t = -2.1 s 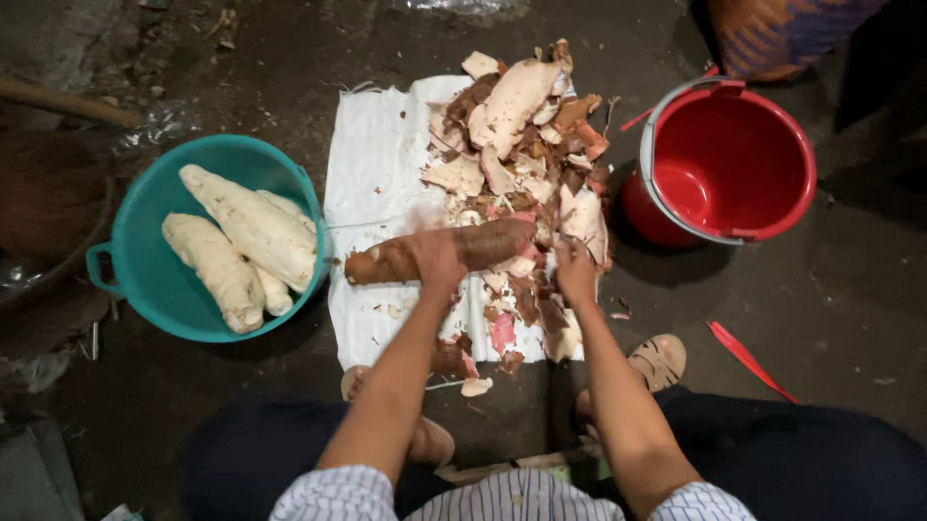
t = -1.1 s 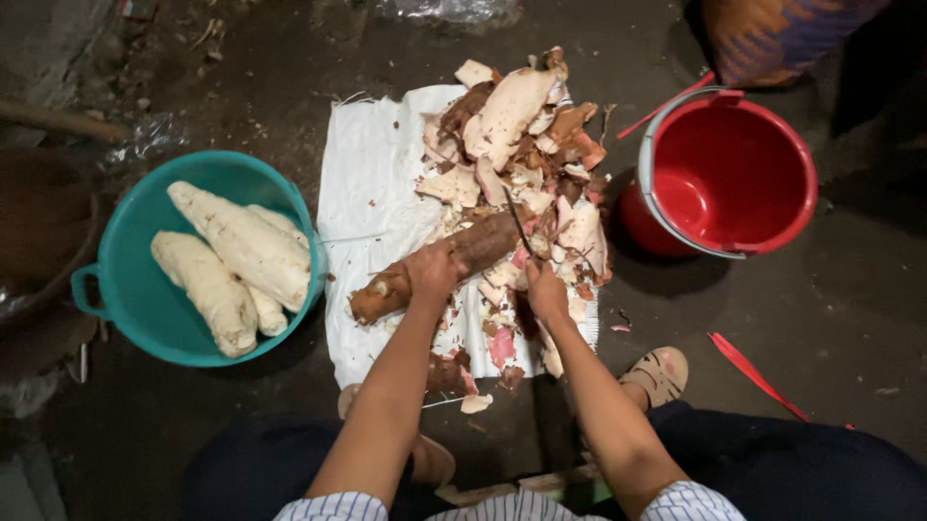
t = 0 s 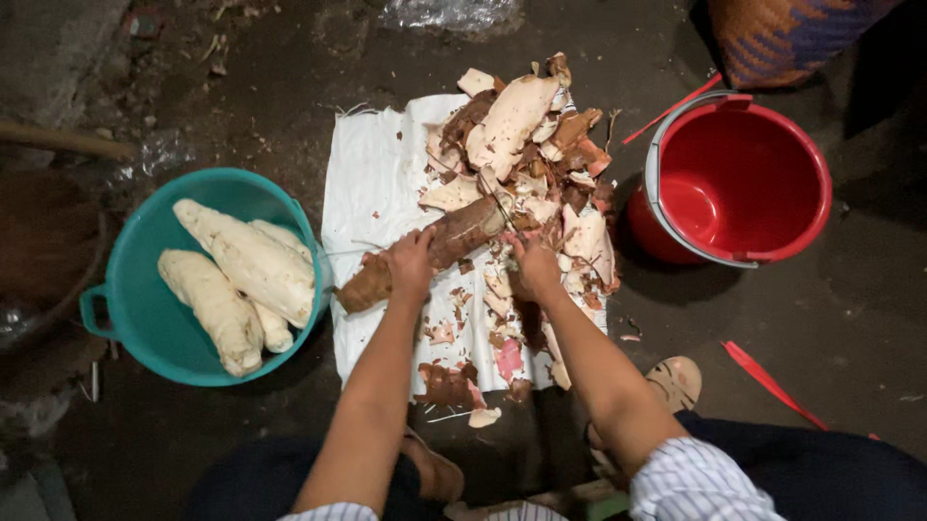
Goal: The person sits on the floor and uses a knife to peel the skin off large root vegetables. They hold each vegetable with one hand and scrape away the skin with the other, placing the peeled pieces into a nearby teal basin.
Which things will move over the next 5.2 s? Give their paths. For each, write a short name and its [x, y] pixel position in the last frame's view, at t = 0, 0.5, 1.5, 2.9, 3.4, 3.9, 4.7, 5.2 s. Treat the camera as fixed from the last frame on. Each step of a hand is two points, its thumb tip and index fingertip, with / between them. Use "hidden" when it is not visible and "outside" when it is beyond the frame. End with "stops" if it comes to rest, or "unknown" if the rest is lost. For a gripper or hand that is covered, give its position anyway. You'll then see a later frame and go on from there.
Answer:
brown unpeeled cassava root: [424, 253] [422, 256] [433, 269] [447, 282] [439, 265] [442, 287] [443, 286] [442, 264]
dark-bladed knife: [505, 219] [505, 219] [518, 232] [563, 204] [537, 214] [523, 231] [527, 228] [554, 193]
left hand: [429, 260]/[429, 227] [429, 269]/[431, 233] [448, 272]/[442, 254] [465, 287]/[439, 247] [447, 280]/[418, 239] [453, 299]/[439, 258] [463, 308]/[439, 257] [456, 282]/[415, 251]
right hand: [511, 235]/[522, 232] [505, 240]/[502, 257] [525, 253]/[521, 279] [566, 239]/[567, 245] [538, 225]/[547, 218] [527, 253]/[540, 252] [532, 256]/[532, 262] [547, 224]/[548, 225]

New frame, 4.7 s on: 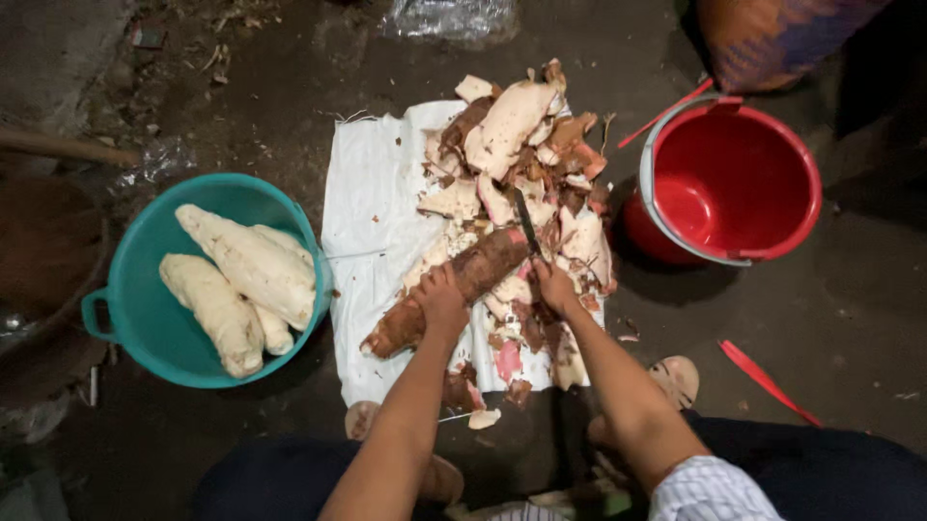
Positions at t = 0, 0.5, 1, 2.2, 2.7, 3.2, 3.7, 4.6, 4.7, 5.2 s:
brown unpeeled cassava root: [448, 289] [445, 268] [444, 270] [465, 309] [473, 288] [472, 282] [473, 285] [476, 280] [475, 273] [472, 280]
dark-bladed knife: [529, 232] [555, 194] [514, 192] [475, 229] [465, 205] [468, 209] [468, 207] [467, 215] [469, 209] [477, 220]
left hand: [467, 310]/[443, 261] [460, 286]/[419, 256] [455, 287]/[417, 260] [472, 296]/[445, 261] [483, 292]/[442, 262] [484, 284]/[446, 265] [486, 299]/[452, 265] [486, 292]/[458, 258] [487, 288]/[460, 260] [491, 292]/[448, 257]
right hand: [535, 258]/[535, 265] [548, 225]/[550, 226] [509, 204]/[524, 209] [486, 248]/[475, 226] [469, 243]/[470, 226] [483, 223]/[480, 228] [482, 239]/[473, 209] [481, 235]/[481, 223] [484, 242]/[482, 224] [490, 233]/[493, 235]

